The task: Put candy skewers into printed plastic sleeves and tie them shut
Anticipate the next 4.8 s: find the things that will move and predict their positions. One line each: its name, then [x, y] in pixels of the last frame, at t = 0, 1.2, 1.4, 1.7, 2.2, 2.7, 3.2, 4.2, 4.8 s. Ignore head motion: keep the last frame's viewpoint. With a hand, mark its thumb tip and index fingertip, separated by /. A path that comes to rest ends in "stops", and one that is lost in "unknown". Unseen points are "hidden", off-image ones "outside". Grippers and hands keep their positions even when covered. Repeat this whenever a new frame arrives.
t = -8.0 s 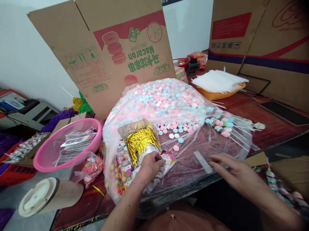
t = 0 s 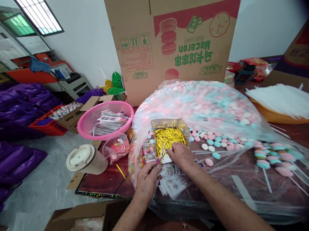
printed plastic sleeve: [156, 175] [169, 183] [171, 187] [147, 179] [151, 183] [159, 179] [163, 185] [165, 189] [170, 192]
pastel candy skewer: [156, 178] hidden hidden [147, 179] [151, 184] [159, 180] [163, 186] [165, 190] [170, 193]
gold twist tie: hidden hidden hidden hidden hidden [180, 150] [166, 162] [169, 171] [171, 174]
left hand: [162, 165]/[160, 165] [173, 187]/[175, 190] [167, 183]/[169, 182] [151, 161]/[151, 164] [154, 162]/[152, 164] [163, 160]/[161, 160] [169, 166]/[168, 167] [170, 174]/[170, 175] [172, 170]/[164, 167]
right hand: [171, 149]/[173, 152] [177, 186]/[176, 186] [174, 175]/[180, 189] [167, 145]/[167, 147] [169, 145]/[168, 147] [181, 152]/[182, 156] [167, 169]/[173, 177] [169, 175]/[168, 174] [180, 174]/[176, 181]

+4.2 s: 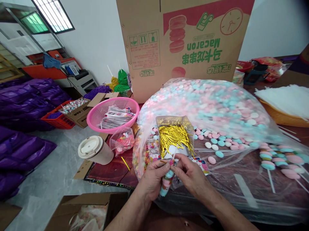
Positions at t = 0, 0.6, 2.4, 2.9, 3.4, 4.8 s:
pastel candy skewer: [266, 157] [266, 157] [266, 157] [266, 157] [266, 157] [253, 174]
left hand: [172, 165]/[172, 167] [175, 161]/[167, 159] [192, 167]/[188, 159] [195, 167]/[194, 158] [196, 164]/[195, 154] [185, 161]/[188, 165]
right hand: [172, 166]/[170, 166] [182, 166]/[178, 172] unknown

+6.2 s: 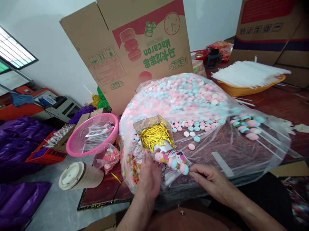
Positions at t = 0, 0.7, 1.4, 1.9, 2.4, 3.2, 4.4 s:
printed plastic sleeve: [164, 158] [163, 162] [157, 157] [162, 162] [168, 162] [174, 186] [169, 181]
pastel candy skewer: [171, 162] [165, 164] [159, 159] [159, 159] [162, 161] [174, 187] hidden
left hand: [148, 150]/[150, 150] [147, 144]/[158, 153] [150, 149]/[164, 156] [160, 145]/[162, 156] [163, 166]/[158, 152] [177, 166]/[183, 173] [164, 189]/[168, 186]
right hand: [189, 172]/[192, 182] [181, 176]/[176, 180] [171, 171]/[181, 186] [175, 174]/[175, 184] [185, 168]/[187, 177] [176, 164]/[179, 171] [171, 187]/[174, 194]

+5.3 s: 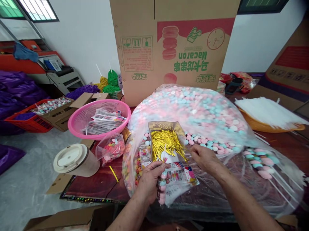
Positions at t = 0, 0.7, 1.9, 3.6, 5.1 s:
printed plastic sleeve: [163, 185] [177, 180] [185, 172] hidden hidden
pastel candy skewer: [163, 186] [177, 181] [185, 172] hidden hidden
gold twist tie: [189, 151] [178, 162] hidden hidden hidden
printed plastic sleeve: hidden hidden hidden [179, 177] [202, 174]
left hand: [167, 164]/[167, 166] [182, 163]/[179, 165] [169, 153]/[179, 157] [183, 168]/[180, 171] [204, 185]/[197, 192]
right hand: [192, 153]/[191, 158] [183, 164]/[186, 173] [196, 181]/[193, 189] unknown

